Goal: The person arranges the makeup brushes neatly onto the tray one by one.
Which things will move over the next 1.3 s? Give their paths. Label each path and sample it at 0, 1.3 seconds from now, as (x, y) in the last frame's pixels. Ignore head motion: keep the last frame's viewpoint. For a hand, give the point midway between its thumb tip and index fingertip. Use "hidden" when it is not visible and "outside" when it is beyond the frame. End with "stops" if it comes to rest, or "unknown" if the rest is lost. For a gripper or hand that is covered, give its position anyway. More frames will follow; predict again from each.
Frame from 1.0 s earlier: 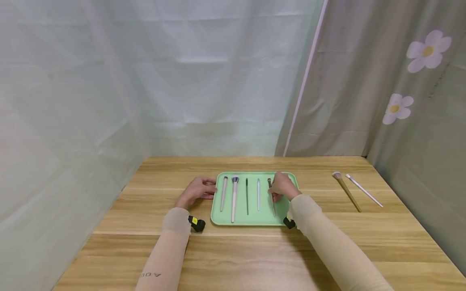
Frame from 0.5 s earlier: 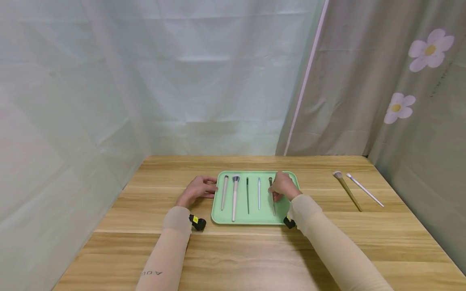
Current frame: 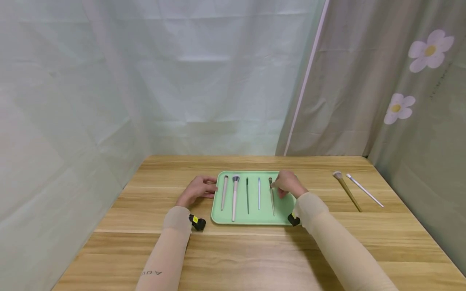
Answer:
right hand: (266, 188) (308, 173)

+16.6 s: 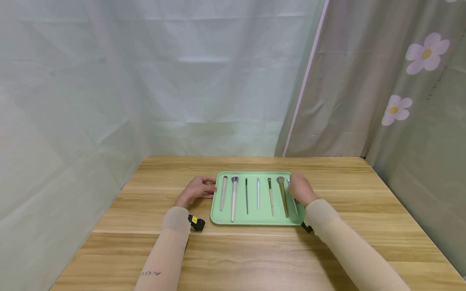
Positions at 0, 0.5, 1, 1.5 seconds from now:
left hand: (209, 186) (209, 186) (212, 171) unknown
right hand: (285, 189) (285, 186) (283, 166) unknown

